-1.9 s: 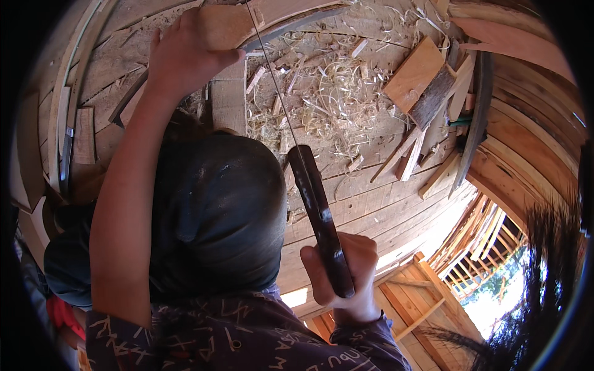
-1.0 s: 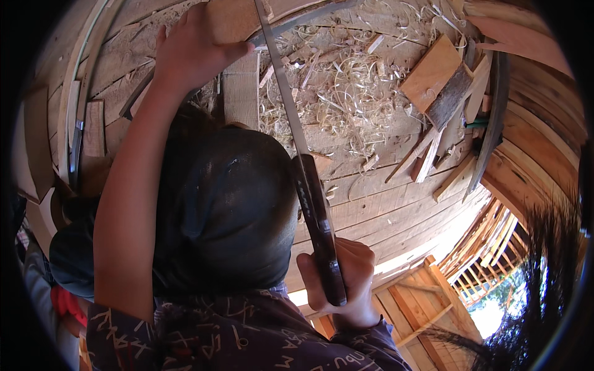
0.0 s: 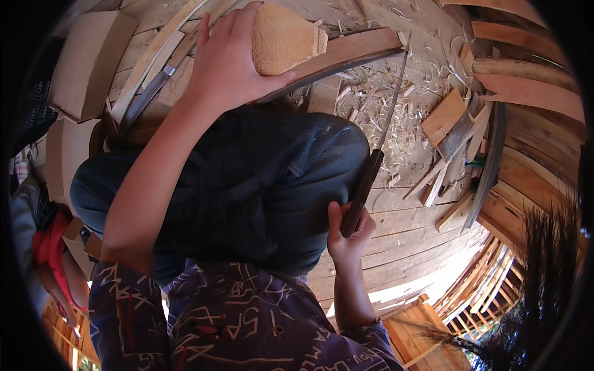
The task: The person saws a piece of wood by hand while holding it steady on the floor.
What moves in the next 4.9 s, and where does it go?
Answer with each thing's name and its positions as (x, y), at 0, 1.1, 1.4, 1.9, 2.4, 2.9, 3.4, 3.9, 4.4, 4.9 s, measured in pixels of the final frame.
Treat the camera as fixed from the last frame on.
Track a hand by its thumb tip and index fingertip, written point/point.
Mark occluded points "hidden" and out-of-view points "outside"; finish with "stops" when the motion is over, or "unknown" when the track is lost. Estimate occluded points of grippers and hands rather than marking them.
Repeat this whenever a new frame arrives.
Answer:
hand saw with dark handle: (381, 144) (392, 136) (389, 138) (389, 129) (379, 116) (374, 112) (382, 100) (381, 130) (389, 124) (395, 122)
tapered light wood block: (278, 41) (223, 28) (242, 52) (302, 59) (326, 50) (324, 48) (332, 53) (329, 50) (326, 47) (325, 46)
left hand: (280, 68)/(260, 0) (242, 72)/outside (248, 90)/(219, 13) (305, 86)/(282, 31) (337, 71)/(305, 34) (337, 69)/(305, 33) (340, 77)/(312, 33) (338, 71)/(309, 32) (340, 67)/(303, 31) (340, 64)/(299, 29)
right hand: (331, 203)/(338, 216) (347, 178)/(352, 188) (346, 176)/(352, 188) (358, 202)/(359, 216) (373, 195)/(377, 205) (374, 190)/(378, 199) (385, 176)/(398, 193) (377, 217)/(383, 228) (407, 197)/(403, 211) (412, 190)/(411, 209)

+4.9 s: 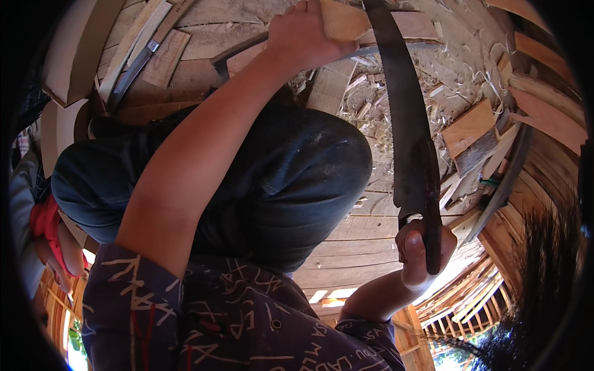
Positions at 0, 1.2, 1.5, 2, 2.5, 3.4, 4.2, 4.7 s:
hand saw with dark handle: (411, 134) (411, 144) (396, 82) (403, 124) (400, 100) (394, 71) (403, 111) (395, 73)
tapered light wood block: (339, 21) (341, 20) (345, 27) (348, 27) (351, 27) (347, 26) (347, 26) (359, 42)
left hand: (354, 45)/outside (349, 36)/outside (355, 50)/outside (358, 52)/outside (359, 48)/(319, 1) (358, 48)/(319, 2) (353, 46)/outside (360, 70)/(343, 12)
right hand: (412, 228)/(406, 243) (400, 247)/(405, 256) (381, 147)/(394, 175) (382, 221)/(387, 234) (378, 175)/(383, 192) (389, 136)/(393, 154) (394, 200)/(396, 216) (386, 136)/(391, 157)

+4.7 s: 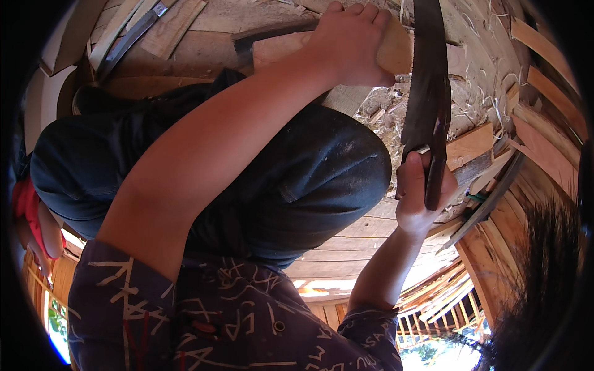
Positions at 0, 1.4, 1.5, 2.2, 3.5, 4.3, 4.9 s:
hand saw with dark handle: (429, 93) (434, 112) (432, 113) (430, 124) (431, 121) (425, 138) (430, 103)
tapered light wood block: (392, 48) (387, 33) (386, 32) (392, 42) (388, 35) (382, 23) (386, 32)
left hand: (387, 77)/(382, 13) (388, 61)/outside (388, 59)/outside (390, 58)/outside (390, 60)/outside (389, 47)/outside (385, 58)/(361, 5)
right hand: (407, 153)/(407, 174) (424, 185)/(416, 200) (418, 182)/(413, 195) (410, 215)/(408, 227) (419, 203)/(412, 220) (397, 237)/(399, 238) (413, 197)/(409, 210)

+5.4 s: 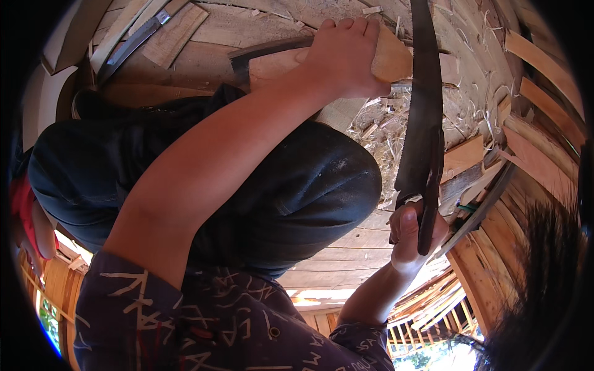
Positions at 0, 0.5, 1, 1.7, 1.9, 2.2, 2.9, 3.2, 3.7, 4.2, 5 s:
hand saw with dark handle: (425, 125) (420, 139) (423, 130) (419, 154) (427, 149) (419, 164) (419, 148) (425, 155) (424, 162) (422, 154) (427, 150)
tapered light wood block: (388, 57) (380, 50) (391, 64) (394, 58) (392, 54) (393, 58) (388, 51) (390, 52) (395, 60) stops
left hand: (380, 80)/(365, 21) (380, 73)/(362, 14) (383, 89)/(376, 33) (392, 85)/(373, 24) (389, 78)/(370, 18) (389, 82)/(370, 18) (385, 80)/(366, 20) (389, 78)/(367, 23) (385, 78)/(373, 24) (390, 83)/(375, 27) (384, 85)/(373, 27)
right hand: (411, 209)/(406, 223) (404, 227)/(400, 235) (395, 218)/(392, 229) (400, 228)/(388, 240) (412, 228)/(401, 239) (403, 246)/(390, 254) (401, 225)/(393, 238) (406, 240)/(398, 243) (403, 246)/(395, 251) (406, 240)/(397, 245) (413, 232)/(403, 245)

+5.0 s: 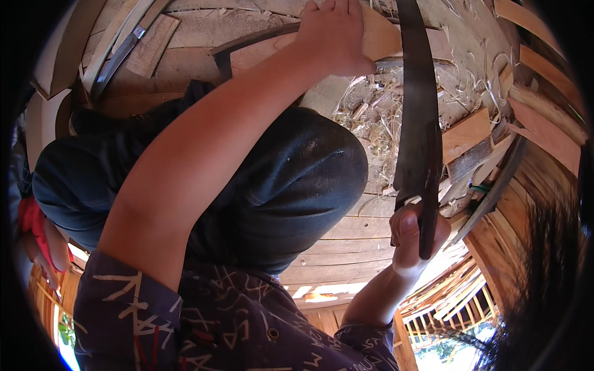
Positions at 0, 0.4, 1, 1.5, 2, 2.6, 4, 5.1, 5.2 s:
hand saw with dark handle: (420, 121) (423, 122) (426, 127) (416, 168) (357, 263) (343, 272) (361, 265) (364, 275) (363, 278)
tapered light wood block: (376, 37) (375, 28) (377, 32) (395, 59) (362, 194) (363, 164) (368, 162) (367, 158) (368, 165)
left hand: (367, 60)/(346, 2) (369, 58)/(347, 7) (371, 62)/(347, 5) (373, 80)/(381, 14) (336, 206)/(360, 137) (343, 186)/(358, 118) (347, 182)/(355, 103) (347, 184)/(347, 97) (350, 191)/(357, 101)
right hand: (412, 215)/(405, 232) (410, 228)/(403, 234) (417, 235)/(407, 245) (374, 276)/(373, 278) (296, 335)/(304, 335) (290, 332)/(299, 333) (300, 335)/(307, 338) (307, 347)/(315, 349) (308, 343)/(316, 346)

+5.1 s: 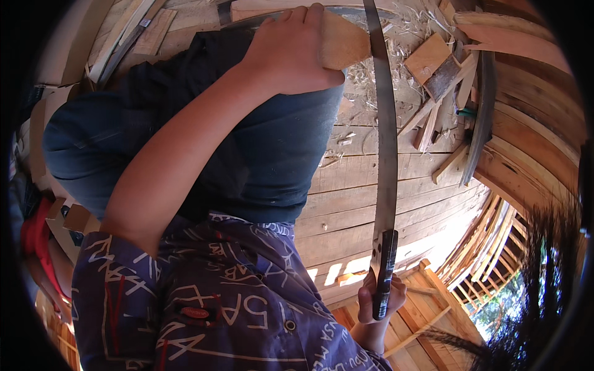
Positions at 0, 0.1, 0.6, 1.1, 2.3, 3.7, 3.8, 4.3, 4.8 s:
hand saw with dark handle: (387, 172) (387, 171) (379, 155) (387, 154) (391, 118) (401, 139) (390, 116) (396, 123) (393, 118)
tapered light wood block: (339, 42) (342, 46) (338, 38) (337, 37) (334, 32) (347, 43) (350, 46) (328, 25) (330, 30)
left hand: (332, 68)/(309, 8) (337, 72)/(317, 8) (329, 65)/(312, 8) (329, 64)/(305, 4) (329, 63)/(301, 7) (339, 71)/(317, 9) (338, 70)/(316, 11) (334, 59)/(297, 11) (336, 62)/(301, 11)
right hand: (357, 286)/(367, 291) (357, 278)/(367, 284) (347, 277)/(354, 283) (352, 278)/(361, 284) (370, 227)/(379, 235) (368, 257)/(377, 267) (367, 226)/(378, 240) (386, 241)/(393, 248) (376, 226)/(388, 234)

